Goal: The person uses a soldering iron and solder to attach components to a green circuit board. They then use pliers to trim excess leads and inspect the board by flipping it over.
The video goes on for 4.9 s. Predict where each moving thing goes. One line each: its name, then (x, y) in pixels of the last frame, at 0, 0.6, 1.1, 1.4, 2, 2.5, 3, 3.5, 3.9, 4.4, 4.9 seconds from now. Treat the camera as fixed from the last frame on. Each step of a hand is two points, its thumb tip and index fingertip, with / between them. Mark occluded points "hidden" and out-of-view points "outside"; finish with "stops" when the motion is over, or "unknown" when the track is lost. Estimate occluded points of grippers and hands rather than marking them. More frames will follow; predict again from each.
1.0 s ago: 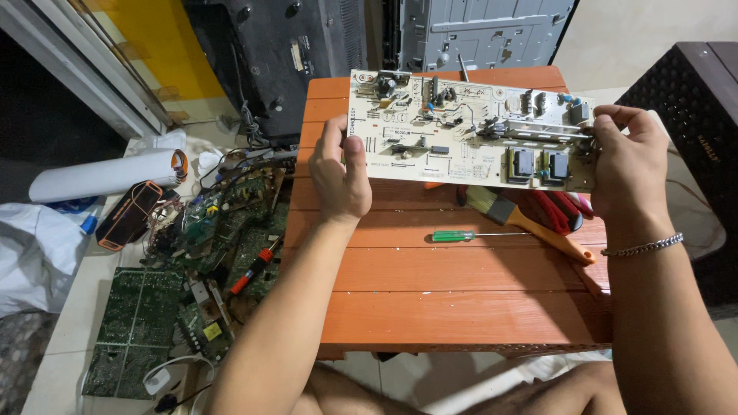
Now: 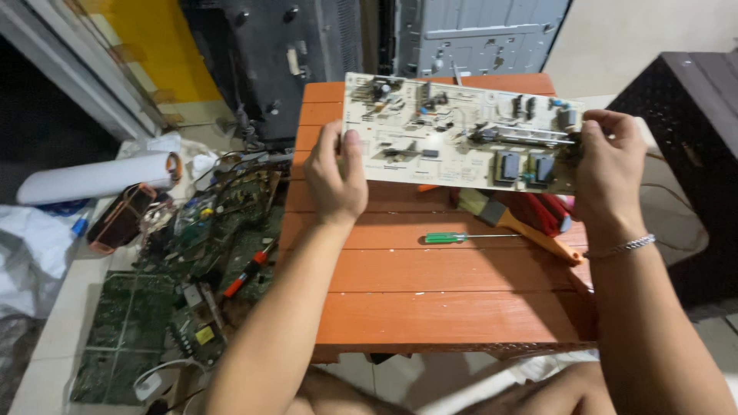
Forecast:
left hand: (349, 135)/(353, 133) (348, 132)/(351, 136) (344, 131)/(350, 135) (340, 131)/(351, 131) (340, 131)/(350, 132) (343, 131)/(350, 138) (342, 130)/(349, 137) (344, 130)/(349, 138) (349, 127)/(348, 120) (355, 127)/(341, 113) (351, 131)/(340, 122)
right hand: (591, 122)/(587, 114) (602, 120)/(590, 114) (604, 119)/(592, 112) (593, 127)/(588, 112) (588, 129)/(586, 111) (595, 125)/(591, 113) (595, 124)/(590, 112) (597, 120)/(591, 113) (599, 116)/(598, 113) stops

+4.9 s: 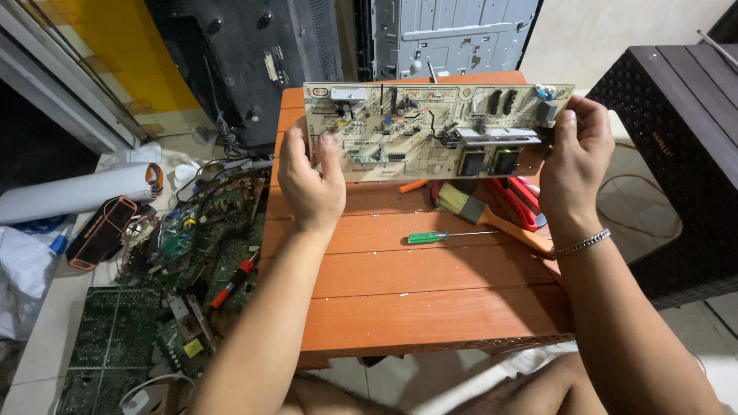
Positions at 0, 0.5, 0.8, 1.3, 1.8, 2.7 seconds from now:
cream and green circuit board: (436, 130) (441, 117) (433, 121) (429, 91) (425, 90) (421, 93)
left hand: (323, 137)/(313, 129) (313, 135)/(301, 128) (319, 131)/(306, 122) (328, 137)/(303, 113) (321, 134)/(290, 108) (313, 131)/(284, 102)
right hand: (570, 110)/(564, 101) (589, 112)/(577, 99) (571, 106)/(562, 112) (547, 124)/(571, 102) (538, 125)/(547, 104) (542, 125)/(546, 114)

